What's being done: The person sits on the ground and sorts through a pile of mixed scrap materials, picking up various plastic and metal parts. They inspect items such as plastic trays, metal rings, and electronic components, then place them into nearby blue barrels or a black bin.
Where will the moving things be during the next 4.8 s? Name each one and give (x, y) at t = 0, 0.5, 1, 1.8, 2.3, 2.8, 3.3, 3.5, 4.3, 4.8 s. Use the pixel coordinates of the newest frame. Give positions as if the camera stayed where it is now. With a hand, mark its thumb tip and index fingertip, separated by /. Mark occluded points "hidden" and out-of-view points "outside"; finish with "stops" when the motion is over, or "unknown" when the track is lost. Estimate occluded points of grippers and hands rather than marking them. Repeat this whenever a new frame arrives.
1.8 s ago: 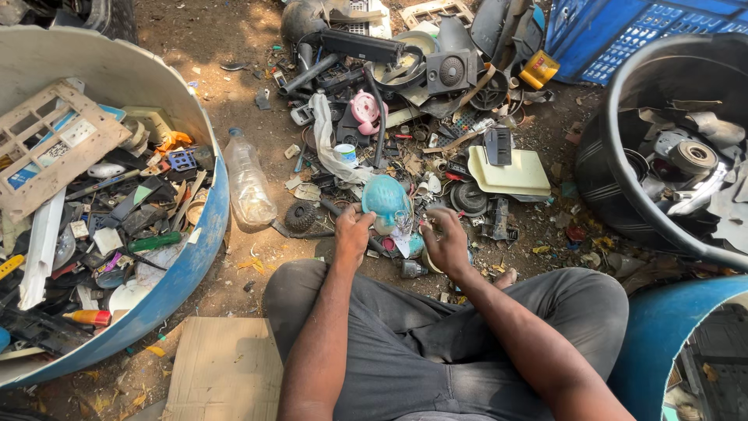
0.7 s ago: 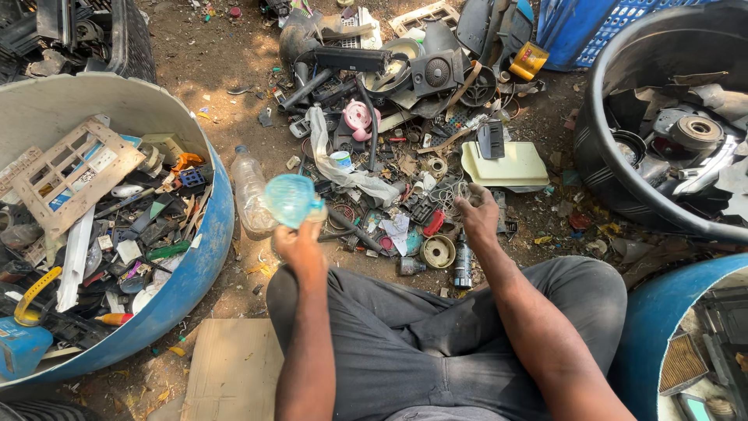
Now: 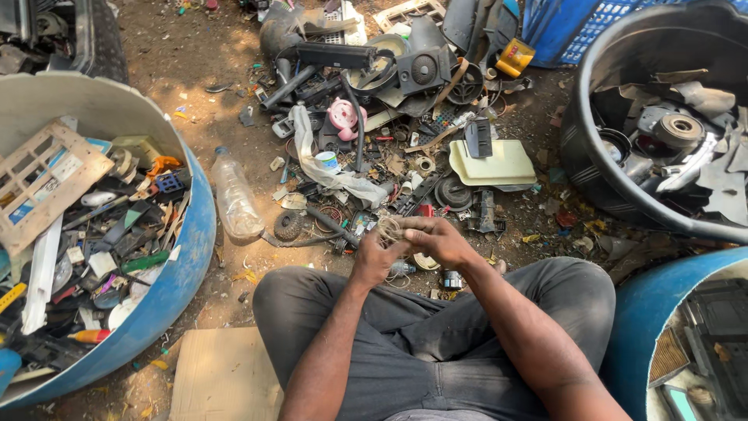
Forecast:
teal translucent plastic lid: (130, 230) outside outside outside outside outside outside hidden hidden hidden
tangled beige string: (389, 228) (241, 232) (362, 257) hidden hidden hidden hidden hidden hidden hidden
short black rubber hose: (331, 225) (331, 225) (331, 225) (327, 217) (365, 217) (314, 184) (323, 191) (317, 180) (370, 227) (393, 215)
long curved black hose: (359, 120) (359, 120) (359, 120) (359, 120) (359, 120) (359, 120) (352, 96) (336, 140) (406, 219) (433, 233)
left hand: (411, 238)/(403, 220) (272, 222)/(265, 212) (382, 268)/(374, 249) outside (360, 215)/(357, 220) (326, 197)/(320, 192) (345, 196)/(342, 190) (341, 185)/(341, 188) (392, 247)/(392, 242) (357, 230)/(390, 231)
right hand: (405, 236)/(394, 222) (383, 246)/(382, 244) (373, 274)/(368, 269) (357, 241)/(360, 234) (418, 224)/(418, 208) (413, 221)/(416, 211) (347, 151)/(355, 144) (365, 207)/(362, 203) (398, 231)/(389, 220) (390, 251)/(395, 225)

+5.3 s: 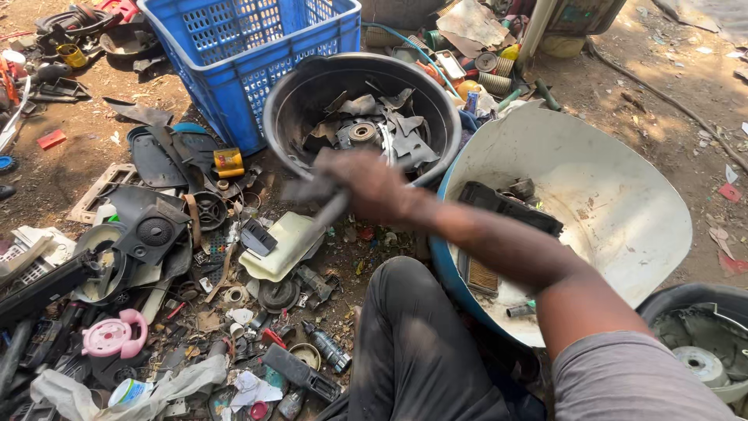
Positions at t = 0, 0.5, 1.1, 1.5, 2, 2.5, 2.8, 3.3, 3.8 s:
long black rectangular casing: (302, 373) (302, 373) (302, 373) (273, 326) (233, 406) (188, 412) (161, 418) (176, 407) (215, 391)
small red plastic piece: (273, 339) (273, 339) (273, 339) (273, 339) (265, 345) (228, 409) (207, 416) (212, 407) (237, 395)
small round grey metal part: hidden hidden hidden hidden hidden hidden hidden (287, 328) (265, 337)
left hand: (196, 377)/(228, 359) outside/(180, 419) outside/(164, 420) (208, 403)/(202, 401) (238, 396)/(234, 385) (209, 405)/(202, 398) (191, 412)/(183, 404) (201, 395)/(189, 389) (202, 388)/(204, 378)
right hand: (336, 183)/(332, 172) (304, 259)/(289, 247) (283, 324)/(292, 304) (269, 323)/(263, 322) (259, 357)/(249, 338) (245, 365)/(228, 357) (247, 317)/(247, 312) (287, 320)/(283, 314) (261, 342)/(251, 330)

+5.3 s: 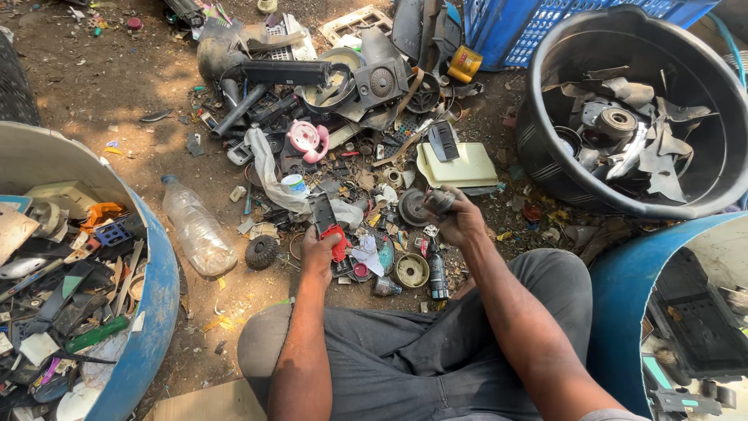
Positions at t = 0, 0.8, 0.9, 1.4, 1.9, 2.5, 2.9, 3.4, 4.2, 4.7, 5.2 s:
long black rectangular casing: (325, 222) (291, 221) (231, 231) outside hidden hidden hidden hidden hidden hidden hidden
small red plastic piece: (335, 242) (308, 245) (244, 241) outside hidden hidden hidden hidden hidden hidden hidden
small round grey metal part: (438, 202) (289, 238) (223, 247) outside hidden hidden hidden hidden hidden hidden hidden
round black cap: (415, 207) (398, 217) (390, 211) (406, 205) (401, 196) (402, 193) (436, 191) (419, 205) (425, 209) (378, 213) (359, 226)
left hand: (338, 235)/(333, 221) (265, 230)/(288, 227) (183, 251)/(205, 233) (309, 236)/(307, 233) (336, 239)/(331, 237) (348, 243)/(348, 242) (354, 239)/(351, 238) (361, 240)/(359, 240) (370, 237)/(359, 238) (361, 236)/(350, 224) (337, 240)/(331, 236)
right hand: (446, 199)/(443, 187) (395, 211)/(393, 201) (411, 205)/(412, 198) (397, 225)/(404, 190) (419, 200)/(418, 186) (426, 204)/(421, 200) (447, 206)/(449, 202) (429, 210)/(441, 199) (439, 211)/(448, 209) (399, 224)/(402, 224) (459, 171)/(455, 163)

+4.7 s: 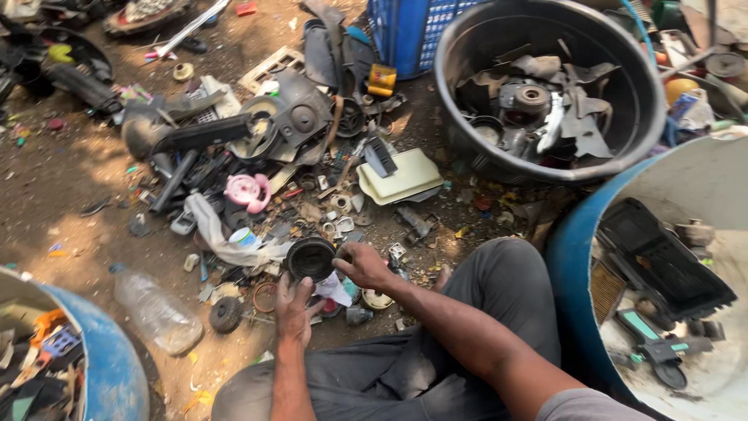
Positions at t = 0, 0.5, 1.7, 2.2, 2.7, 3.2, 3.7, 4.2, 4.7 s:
round black cap: (311, 260) (297, 276) (265, 310) stops
flat dark grey plastic sheet: hidden hidden (321, 280) (282, 275) (247, 280) (219, 319) (228, 313) (230, 313) (243, 298)
cream plastic tray: (400, 177) (396, 177) (376, 195) (352, 197) (394, 179) (269, 292) (280, 282) (290, 285) (306, 274)
small clear plastic piece: hidden hidden hidden hidden hidden hidden (308, 258) (294, 309) (308, 300)
black perforated plastic fragment: hidden hidden hidden hidden hidden (377, 218) (377, 218) (361, 203) (317, 266)
left hand: (304, 285)/(293, 275) (285, 294)/(280, 291) (297, 295)/(291, 280) (277, 296)/(275, 289) (244, 294)/(223, 299) (266, 304)/(261, 295) (259, 289)/(268, 286) (274, 288)/(273, 281) (276, 278)/(286, 268)
right hand: (340, 262)/(344, 260) (389, 193)/(385, 186) (335, 283)/(337, 275) (381, 205)/(378, 195) (420, 194)/(417, 189) (340, 235)/(338, 230) (328, 232)/(328, 228) (365, 197)/(361, 194) (331, 234)/(327, 225)

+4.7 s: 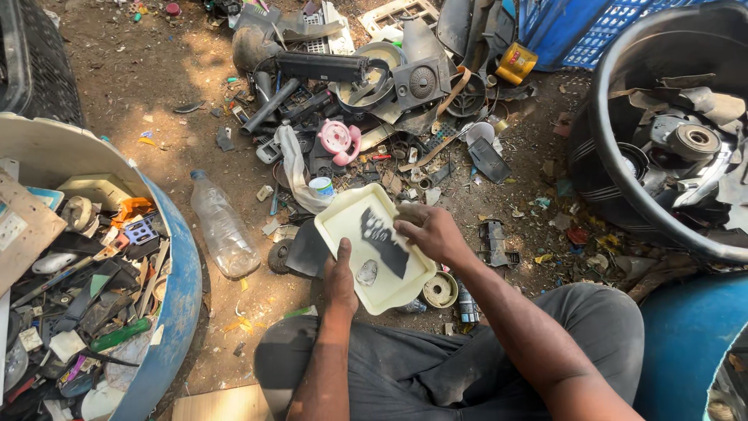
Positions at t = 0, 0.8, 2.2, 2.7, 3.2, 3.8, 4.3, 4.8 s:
flat dark grey plastic sheet: (307, 250) (298, 245) (354, 250) (329, 259) (456, 211) hidden hidden hidden
cream plastic tray: (375, 248) (362, 245) (283, 257) (236, 269) (250, 265) (261, 263) (284, 253) outside
black ribbed rectangular panel: (489, 159) (417, 146) (287, 276) (242, 284) (255, 279) (266, 271) (287, 262) (20, 243)
small clear plastic piece: (367, 272) (356, 288) (304, 299) (273, 300) (281, 305) (293, 293) (307, 295) (64, 282)
black perforated plastic fragment: (385, 242) (355, 258) hidden hidden hidden hidden hidden hidden
black and silver cylinder: (466, 304) (466, 304) (456, 264) (548, 311) (714, 394) hidden hidden hidden
left hand: (345, 242)/(351, 233) (341, 247)/(343, 241) (276, 270)/(261, 254) (235, 283)/(211, 271) (249, 279)/(229, 263) (255, 273)/(230, 261) (279, 262)/(261, 249) outside
right hand: (410, 215)/(407, 204) (427, 167)/(427, 161) (457, 278)/(469, 256) (358, 250)/(371, 232) (513, 236)/(509, 237) (355, 258)/(360, 257) (432, 269)/(427, 253) (396, 290)/(396, 276)

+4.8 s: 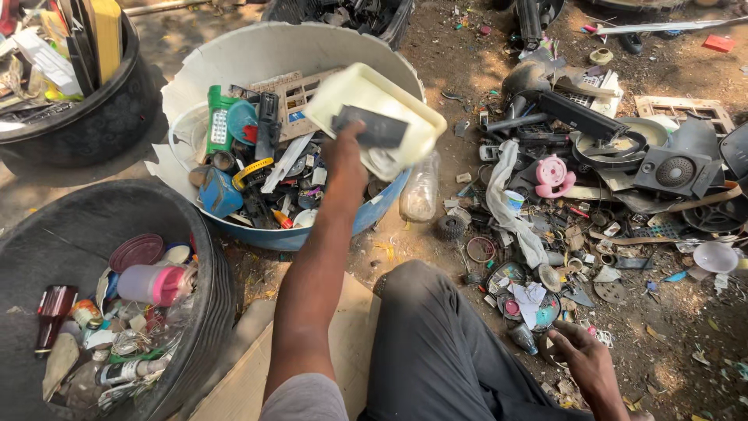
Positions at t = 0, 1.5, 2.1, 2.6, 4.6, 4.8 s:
cream plastic tray: (375, 120) (299, 89) stops
black ribbed rectangular panel: (370, 127) (339, 120) stops
long white rag: (505, 210) (509, 172) (568, 242) (617, 358) outside outside
dark panel with teal disc: (522, 298) (522, 298) (522, 298) (522, 298) (611, 300) outside
left hand: (360, 120)/(348, 113) (513, 211)/(499, 200) (567, 311)/(565, 308) (563, 345)/(568, 331) (521, 263)/(538, 251) (515, 265)/(525, 246)
right hand: (551, 336)/(555, 327) (549, 326)/(554, 318) (594, 324)/(582, 311) (651, 356)/(648, 353) (608, 318)/(609, 315) outside

